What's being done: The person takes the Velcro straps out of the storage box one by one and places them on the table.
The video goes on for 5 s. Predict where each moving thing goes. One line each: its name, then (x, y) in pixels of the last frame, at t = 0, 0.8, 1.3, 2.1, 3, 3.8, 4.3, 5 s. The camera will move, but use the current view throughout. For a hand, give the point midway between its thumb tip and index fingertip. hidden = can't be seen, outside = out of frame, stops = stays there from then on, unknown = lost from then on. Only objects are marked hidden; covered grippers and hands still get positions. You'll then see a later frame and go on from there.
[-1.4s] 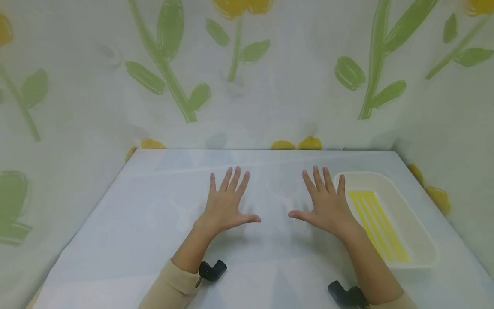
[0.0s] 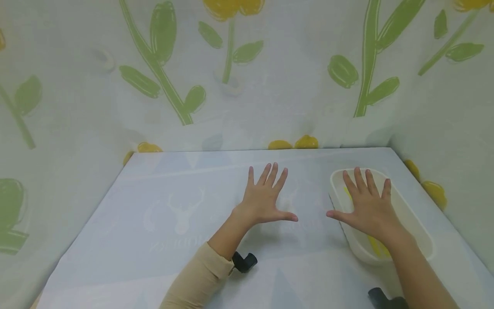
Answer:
white plastic storage box: (383, 217) (383, 217) (383, 217) (380, 216) (370, 213) (352, 210) (335, 208) (317, 207)

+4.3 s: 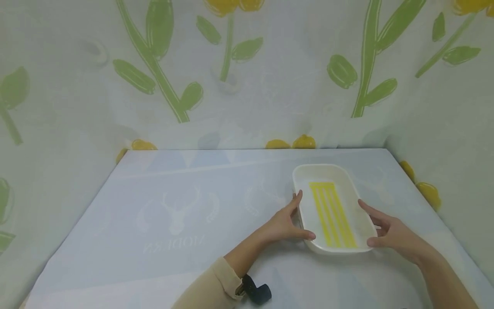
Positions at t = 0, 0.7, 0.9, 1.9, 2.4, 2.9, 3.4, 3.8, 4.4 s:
white plastic storage box: (333, 209) (316, 208) (308, 208) (280, 210) (276, 212) (268, 213) stops
left hand: (307, 212) (288, 213) (281, 213) (251, 216) (247, 218) (238, 221) (235, 221) (230, 207) (255, 182)
right hand: (361, 221) (341, 221) (334, 221) (304, 220) (301, 211) (294, 212) stops

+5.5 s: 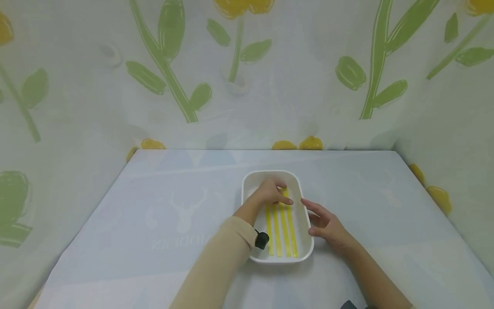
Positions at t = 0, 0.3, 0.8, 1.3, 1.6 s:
yellow Velcro strap: (291, 223) (290, 223) (294, 222) (295, 211) (292, 203)

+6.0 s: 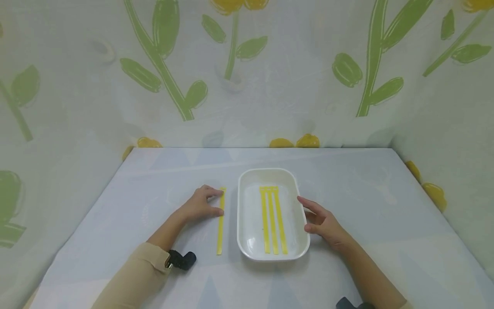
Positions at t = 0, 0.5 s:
left hand: (221, 203) (228, 188)

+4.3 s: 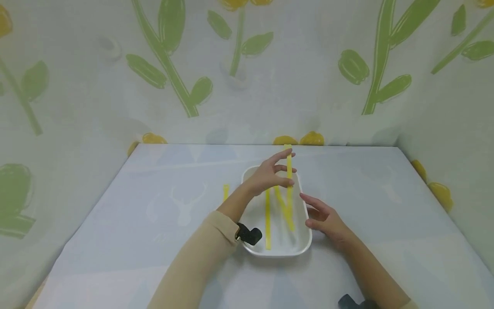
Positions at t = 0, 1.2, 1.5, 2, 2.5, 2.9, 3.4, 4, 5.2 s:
yellow Velcro strap: hidden (275, 167) (260, 164) (237, 168) (217, 190) (212, 205) (212, 211) (212, 214) (217, 209)

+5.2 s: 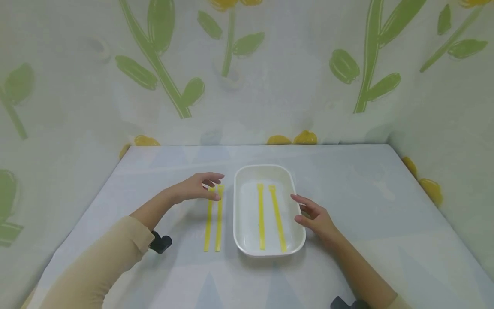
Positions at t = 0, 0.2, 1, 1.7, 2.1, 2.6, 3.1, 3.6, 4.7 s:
yellow Velcro strap: (278, 219) (278, 219) (278, 219) (278, 219) (279, 217) (282, 218) (283, 218) (287, 200) (283, 187)
yellow Velcro strap: (261, 217) (261, 217) (261, 217) (261, 217) (273, 218) stops
left hand: (220, 187) (226, 181) (264, 171) (272, 185) (279, 193) (281, 197) (282, 193) (285, 176) (281, 166)

